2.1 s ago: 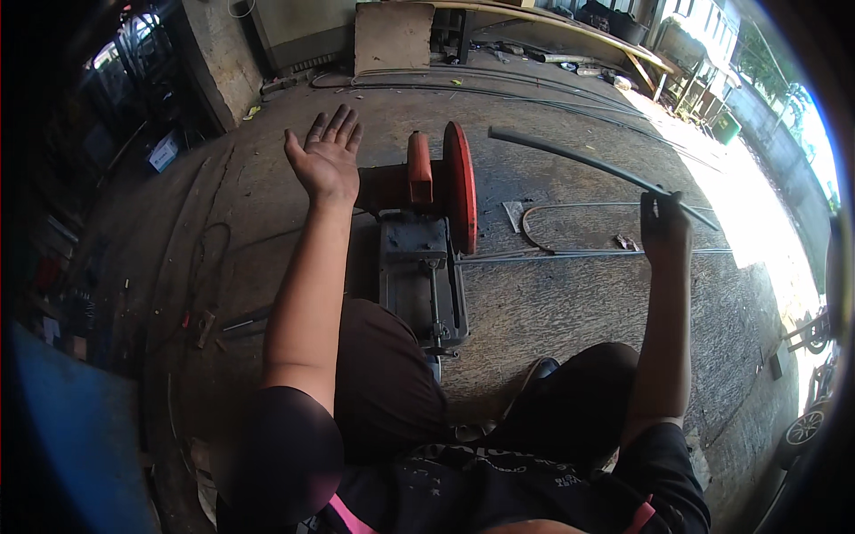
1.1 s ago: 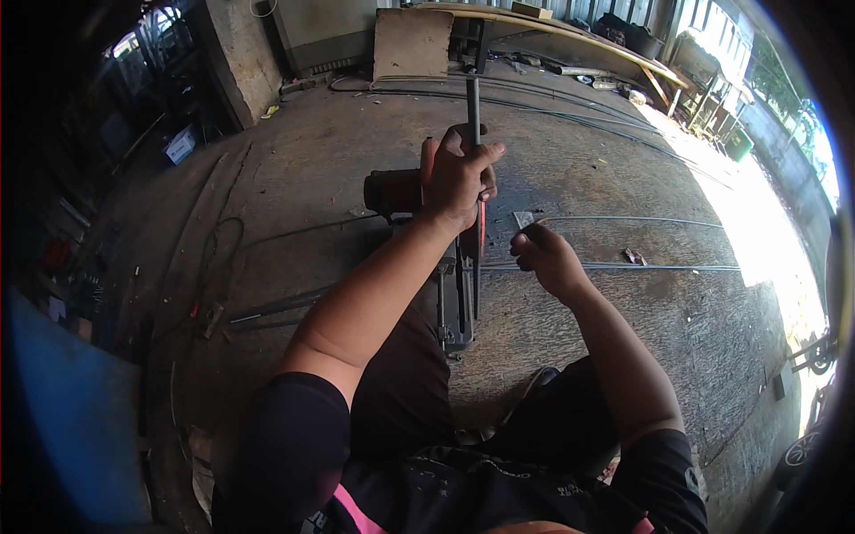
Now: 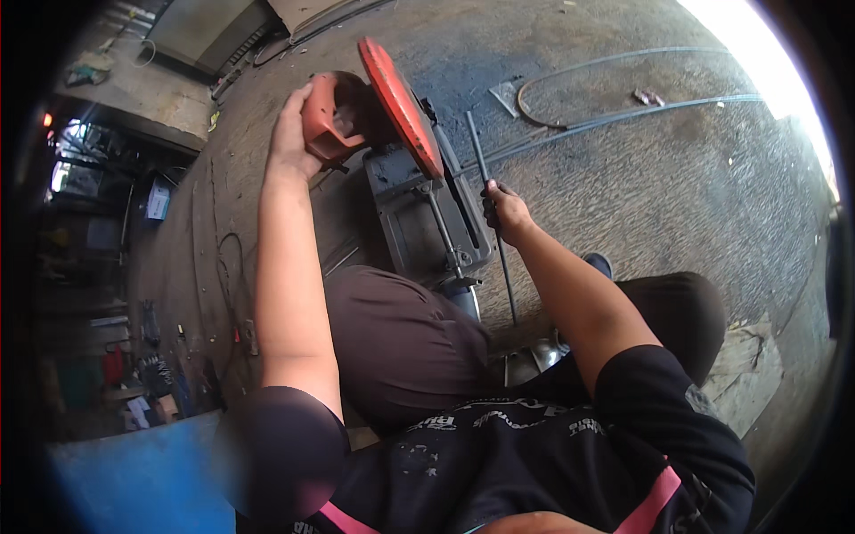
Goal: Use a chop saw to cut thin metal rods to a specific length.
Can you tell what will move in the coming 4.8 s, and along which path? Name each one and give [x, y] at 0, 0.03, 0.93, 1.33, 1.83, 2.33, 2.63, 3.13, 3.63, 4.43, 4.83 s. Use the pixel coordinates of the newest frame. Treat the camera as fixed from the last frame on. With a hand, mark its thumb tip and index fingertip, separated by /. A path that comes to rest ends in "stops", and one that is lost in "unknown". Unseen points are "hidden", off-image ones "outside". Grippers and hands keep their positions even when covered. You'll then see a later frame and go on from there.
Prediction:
thin grey metal rod: [493, 214] [490, 217] [478, 248] stops
right hand: [490, 179]/[486, 189] [485, 187]/[482, 198] [467, 218]/[461, 232] [462, 219]/[462, 230] [459, 220]/[465, 228] [459, 219]/[465, 229] [463, 216]/[457, 227] [453, 219]/[459, 226] [457, 213]/[458, 218] stops

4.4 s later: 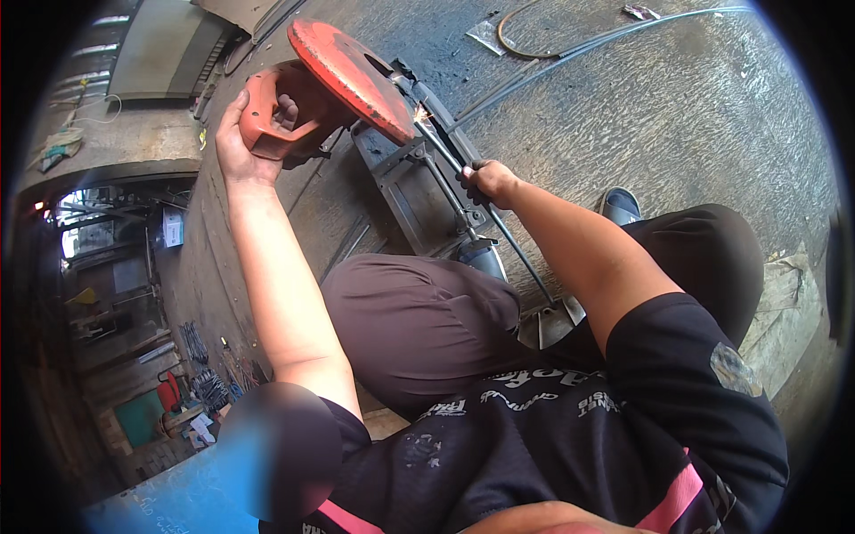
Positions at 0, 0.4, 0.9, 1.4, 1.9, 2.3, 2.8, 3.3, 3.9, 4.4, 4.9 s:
thin grey metal rod: [485, 200] [486, 201] [484, 200] [484, 201] [484, 200] [483, 203] [484, 204] [484, 202] [490, 194] [512, 1] [511, 62]
left hand: [242, 94]/[269, 79] [241, 95]/[268, 80] [242, 95]/[269, 79] [242, 95]/[269, 79] [242, 95]/[269, 80] [244, 93]/[270, 80] [241, 96]/[269, 79] [242, 96]/[270, 80] [242, 94]/[270, 78] [242, 89]/[274, 81] [247, 102]/[268, 97]
right hand: [461, 169]/[461, 181] [461, 167]/[461, 176] [458, 170]/[462, 180] [457, 171]/[461, 177] [457, 170]/[460, 179] [451, 174]/[458, 178] [457, 169]/[456, 179] [456, 169]/[459, 175] [461, 152]/[464, 164] outside/[491, 12] [468, 79]/[481, 82]

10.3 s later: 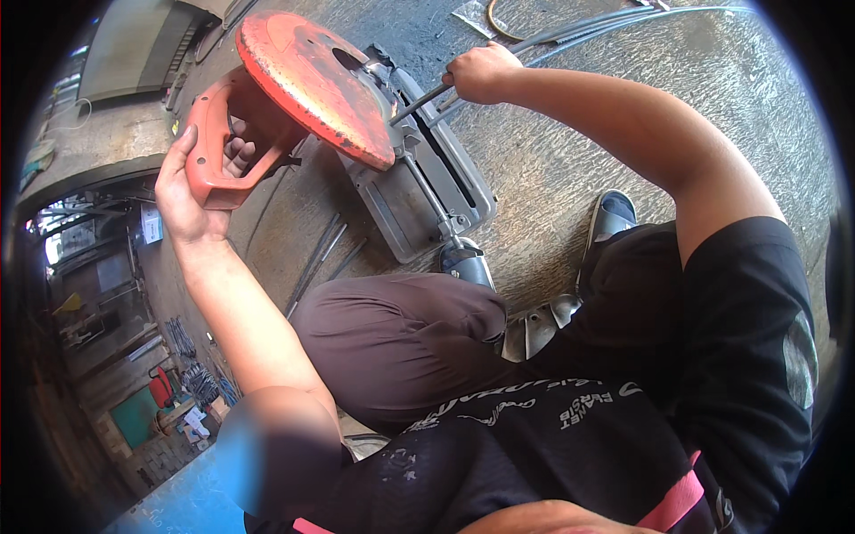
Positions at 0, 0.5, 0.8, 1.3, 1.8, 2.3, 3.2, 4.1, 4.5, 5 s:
thin grey metal rod: [508, 53] [510, 52] [512, 54] [516, 57] [518, 59] [516, 59] [531, 54] [240, 266] [220, 277] [225, 291]
right hand: [451, 80]/[463, 84] [451, 83]/[465, 85] [452, 84]/[465, 87] [464, 83]/[462, 87] [455, 87]/[468, 89] [454, 86]/[469, 89] [483, 46]/[501, 60] [348, 280]/[351, 245] [360, 264]/[348, 266] [356, 286]/[350, 268]

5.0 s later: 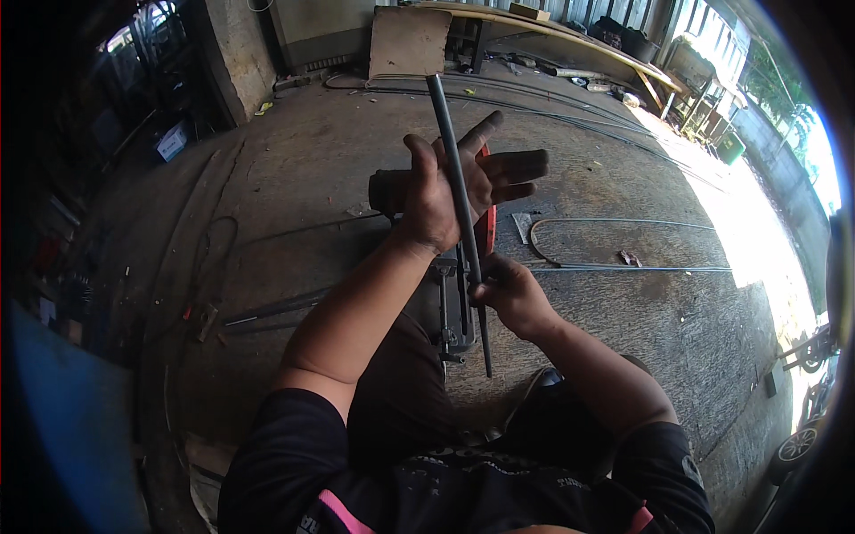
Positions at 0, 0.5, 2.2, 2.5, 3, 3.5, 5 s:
thin grey metal rod: [465, 224] [480, 230] [342, 172] [207, 238] [250, 264] [279, 277] [293, 279]
left hand: [402, 136]/[503, 122] [431, 150]/[534, 131] [276, 139]/[294, 137] [203, 223]/[213, 224] [241, 257]/[246, 260] [273, 275]/[265, 284] [271, 314]/[270, 310]
right hand: [471, 291]/[473, 281] [473, 306]/[480, 288] [410, 195]/[390, 198] [310, 251]/[304, 227] [310, 263]/[307, 256] [322, 276]/[322, 274] [324, 297]/[323, 297]

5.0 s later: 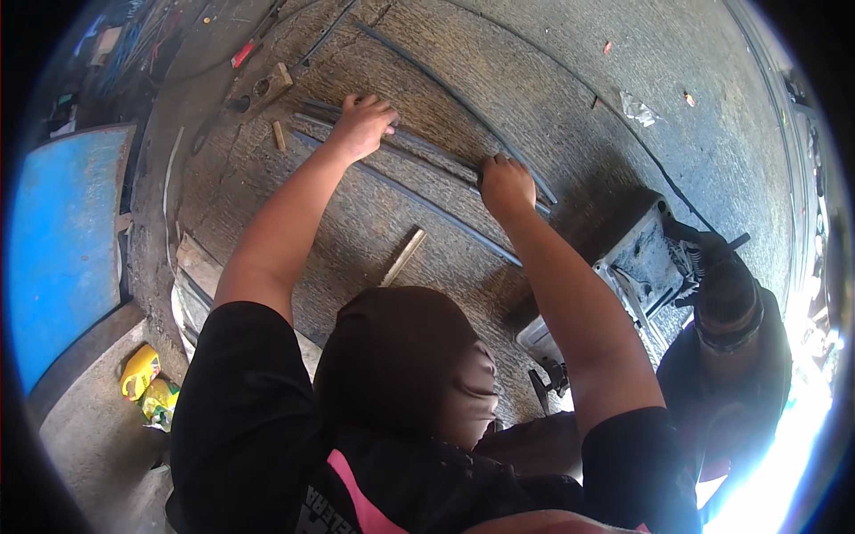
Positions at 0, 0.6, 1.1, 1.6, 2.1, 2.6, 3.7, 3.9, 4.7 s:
thin grey metal rod: [462, 101] [456, 103] [454, 112] [458, 115] [454, 114] [445, 103] [443, 102] [443, 102] [457, 114]
thin grey metal rod: [427, 146] [452, 108] [451, 116] [455, 120] [452, 118] [441, 108] [440, 108] [440, 109] [453, 121]
left hand: [388, 128]/[391, 121] [422, 86]/[434, 70] [415, 95]/[423, 80] [410, 92]/[417, 78] [397, 84]/[404, 68] [404, 85]/[411, 72] [401, 85]/[403, 67] [402, 86]/[406, 69] [407, 103]/[401, 84]
right hand: [490, 174]/[487, 168] [518, 168]/[527, 156] [525, 173]/[524, 159] [560, 221]/[569, 223] [548, 191]/[560, 181] [532, 183]/[541, 170] [508, 169]/[513, 148] [510, 164]/[511, 151] [474, 193]/[481, 179]

